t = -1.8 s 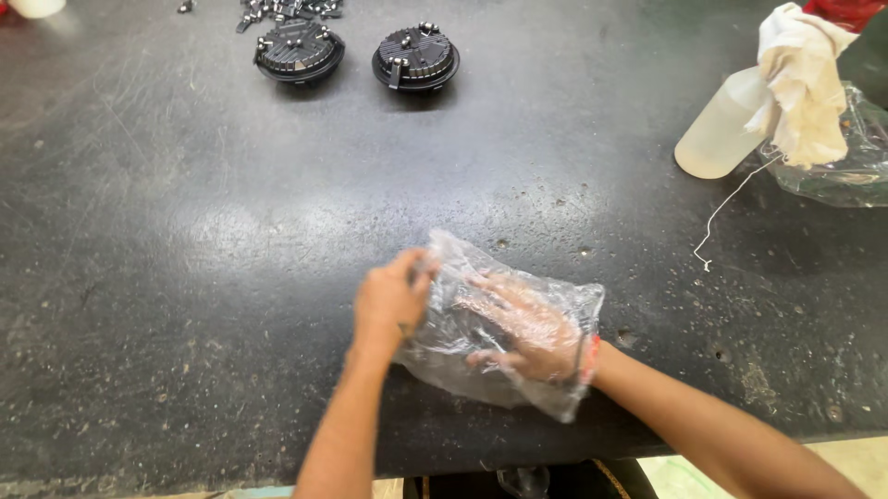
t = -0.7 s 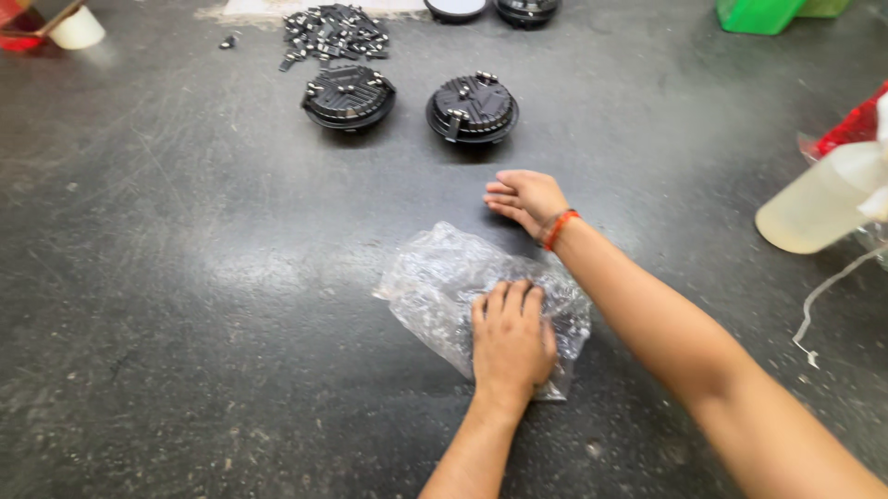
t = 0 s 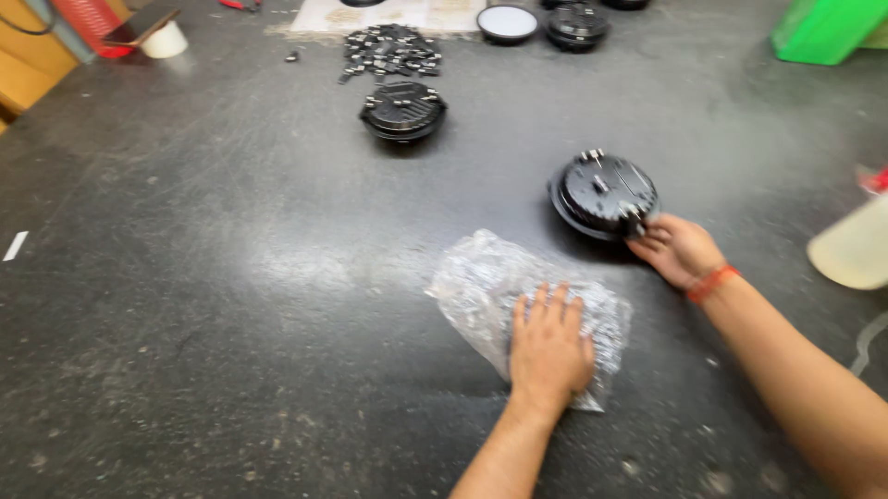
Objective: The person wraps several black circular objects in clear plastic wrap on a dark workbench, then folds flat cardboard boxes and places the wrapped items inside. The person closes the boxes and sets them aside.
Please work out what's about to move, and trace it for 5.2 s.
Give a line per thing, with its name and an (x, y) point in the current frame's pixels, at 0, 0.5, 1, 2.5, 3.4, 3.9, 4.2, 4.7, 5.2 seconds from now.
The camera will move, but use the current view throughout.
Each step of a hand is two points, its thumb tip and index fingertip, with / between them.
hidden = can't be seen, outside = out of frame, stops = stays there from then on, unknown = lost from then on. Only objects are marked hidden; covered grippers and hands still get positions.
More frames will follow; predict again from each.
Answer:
round black light with white face: (608, 190) (761, 452) (638, 487) (571, 398) outside outside outside outside (295, 396)
round black light with white face: (599, 215) (752, 291) stops
clear plastic bag: (524, 313) (526, 361) (611, 425) (576, 450) (687, 477) outside outside outside (302, 402)
left hand: (584, 339)/(573, 297) (603, 360)/(599, 336) outside/(762, 497) outside outside/(711, 472) outside/(653, 487) outside/(729, 498) outside/(639, 476) (284, 479)/(273, 453)
right hand: (646, 214)/(635, 216) (878, 472)/(836, 432) outside outside/(747, 467) (756, 434)/(734, 414) outside (669, 482)/(668, 435) outside outside

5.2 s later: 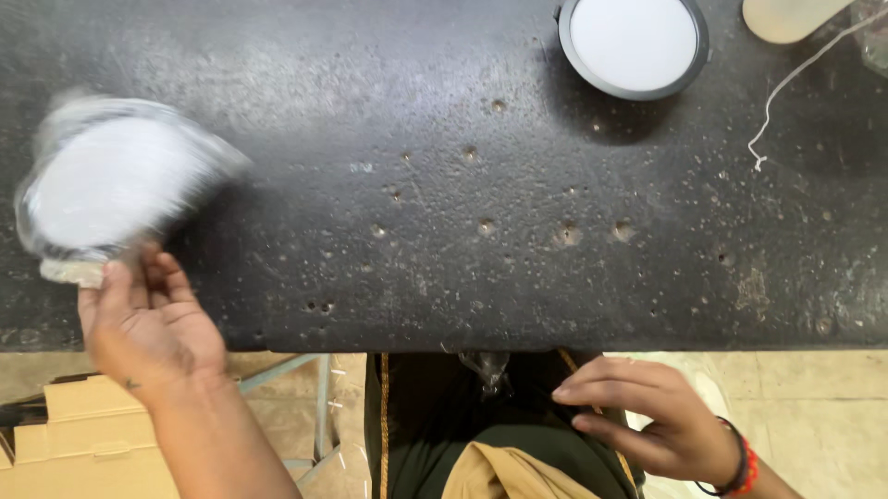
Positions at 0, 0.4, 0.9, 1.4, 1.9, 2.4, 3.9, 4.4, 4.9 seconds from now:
round black light with white face: (118, 180) (10, 174) stops
clear plastic bag: (122, 183) (18, 175) stops
clear plastic bag: hidden hidden (609, 414) (495, 283) (494, 194) (470, 191) (486, 227) (420, 140) (405, 142)
left hand: (97, 250)/(90, 232) (453, 388)/(457, 370) (579, 478)/(577, 350) (392, 264)/(386, 257) (450, 218)/(405, 188) (520, 283)/(474, 217) (439, 175)/(402, 119) (582, 254)/(556, 157) (475, 187)/(472, 139)
right hand: (578, 425)/(560, 397) (494, 381)/(487, 371) (689, 349)/(667, 336) (635, 256)/(645, 234) (618, 222)/(597, 212) (511, 309)/(503, 268) (442, 228)/(431, 162) (488, 245)/(486, 180) (617, 110)/(629, 48)

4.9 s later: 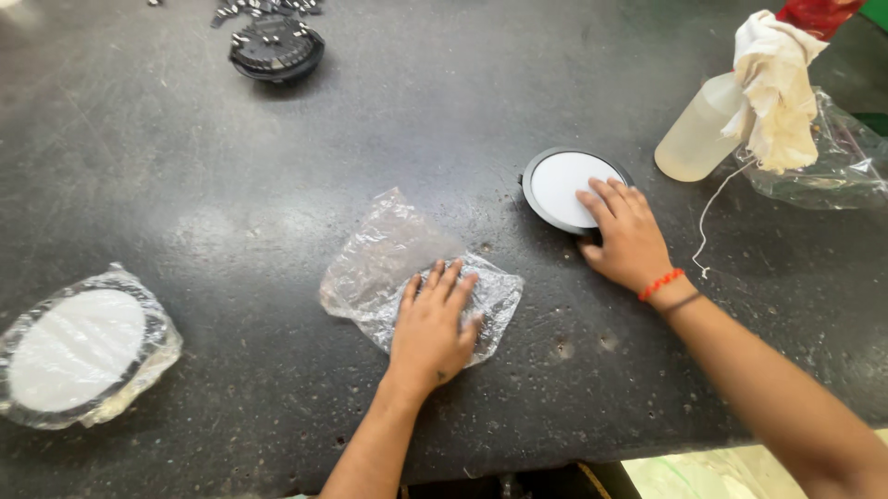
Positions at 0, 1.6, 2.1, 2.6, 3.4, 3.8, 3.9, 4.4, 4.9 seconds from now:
round black light with white face: (574, 190) (480, 329) (440, 317) (404, 306) (440, 307) (444, 322) (444, 322) (442, 324) (500, 359)
clear plastic bag: (413, 281) (463, 271) (442, 282) (425, 291) (459, 310) (452, 337) (451, 344) (444, 335) (513, 331)
left hand: (477, 313)/(470, 273) (534, 365)/(544, 337) unknown
right hand: (585, 239)/(583, 196) (507, 422)/(497, 392) unknown

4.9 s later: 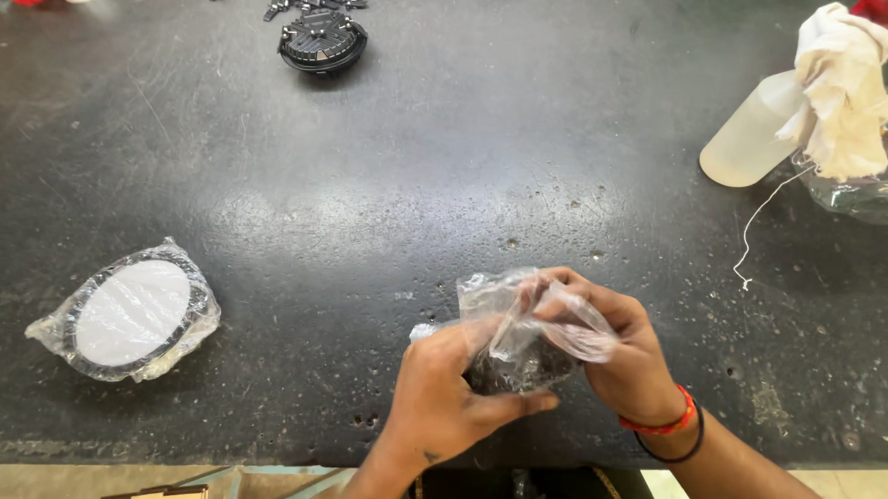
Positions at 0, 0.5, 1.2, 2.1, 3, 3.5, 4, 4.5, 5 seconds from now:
round black light with white face: (511, 360) (502, 347) (496, 359) (207, 206) stops
clear plastic bag: (524, 333) (508, 353) (484, 359) (206, 207) stops
clear plastic bag: hidden hidden hidden hidden outside (509, 355) (462, 234) (478, 251) (532, 279)
left hand: (551, 403)/(526, 315) (502, 357)/(517, 329) (486, 379)/(487, 331) (401, 366)/(395, 350) (584, 479)/(562, 421) unknown
right hand: (568, 333)/(552, 322) (537, 369)/(544, 331) (513, 376)/(502, 364) outside/(537, 476) outside unknown

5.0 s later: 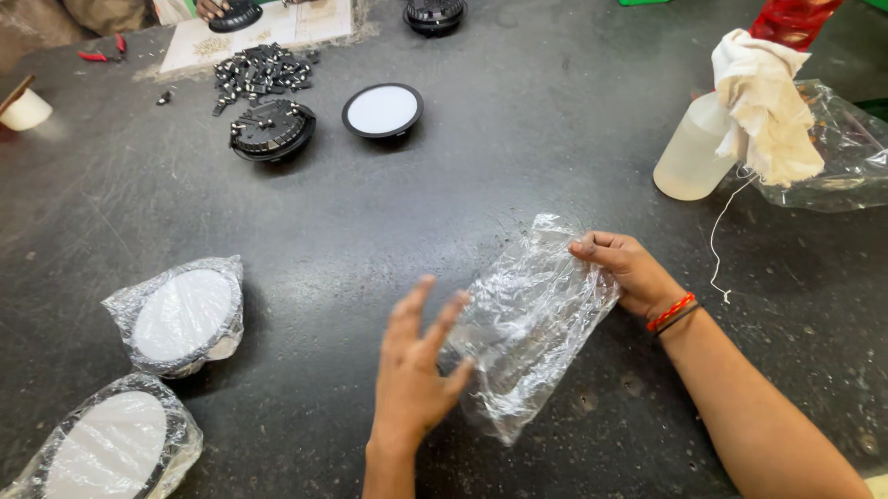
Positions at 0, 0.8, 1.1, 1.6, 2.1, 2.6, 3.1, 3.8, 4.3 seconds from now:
round black light with white face: (382, 109) (382, 109) (382, 109) (382, 109) (382, 109) (382, 109) (382, 109) (425, 109) (691, 361)
clear plastic bag: (524, 322) (457, 273) (476, 294) (493, 298) (500, 337) (455, 318) (446, 304) (464, 303) (448, 321)
left hand: (472, 361)/(463, 290) (401, 335)/(387, 307) (443, 319)/(421, 300) (547, 387)/(551, 369) (479, 323)/(448, 283) (585, 352)/(533, 297) (514, 316)/(519, 297) (514, 307)/(508, 279) (513, 306)/(518, 297)
right hand: (577, 243)/(575, 253) (605, 232)/(607, 235) (487, 380)/(466, 364) (427, 286)/(460, 236) (533, 368)/(515, 307) (553, 381)/(535, 330) (445, 190)/(447, 189) (439, 133)/(449, 117) (783, 358)/(750, 360)

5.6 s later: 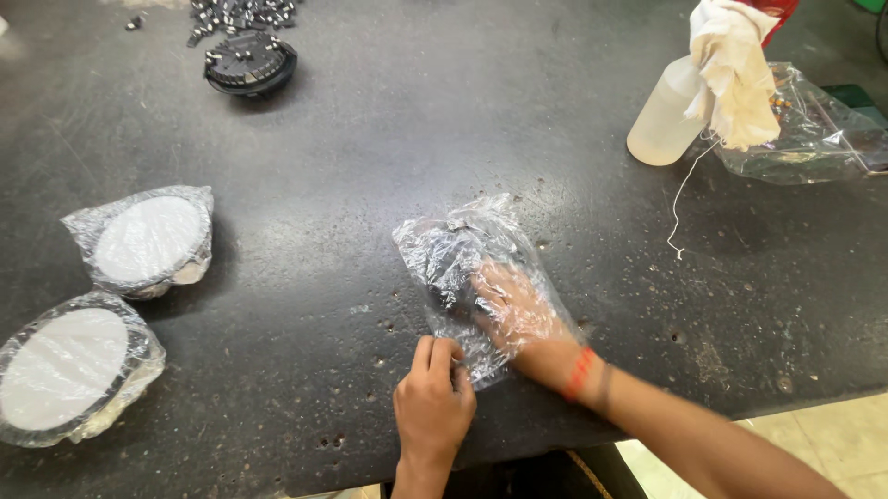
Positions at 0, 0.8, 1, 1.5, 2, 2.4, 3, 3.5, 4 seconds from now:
round black light with white face: (475, 273) (458, 303) (459, 324) (507, 376) (497, 382) (511, 357) (443, 322) (135, 243) (132, 236)
clear plastic bag: (483, 287) (466, 332) (469, 337) (532, 355) (507, 391) (517, 352) (445, 320) (128, 243) (128, 237)
left hand: (460, 364)/(456, 356) (415, 406)/(386, 344) (485, 359)/(518, 321) (555, 417)/(527, 347) (510, 400)/(500, 357) (520, 378)/(509, 337) (419, 355)/(418, 310) (185, 259)/(174, 222) (333, 326)/(293, 297)
right hand: (482, 319)/(477, 275) (547, 379)/(510, 345) (507, 399)/(506, 387) (587, 361)/(564, 355) (540, 423)/(553, 379) (527, 366)/(521, 340) (534, 409)/(530, 393) outside/(475, 478) outside/(480, 491)

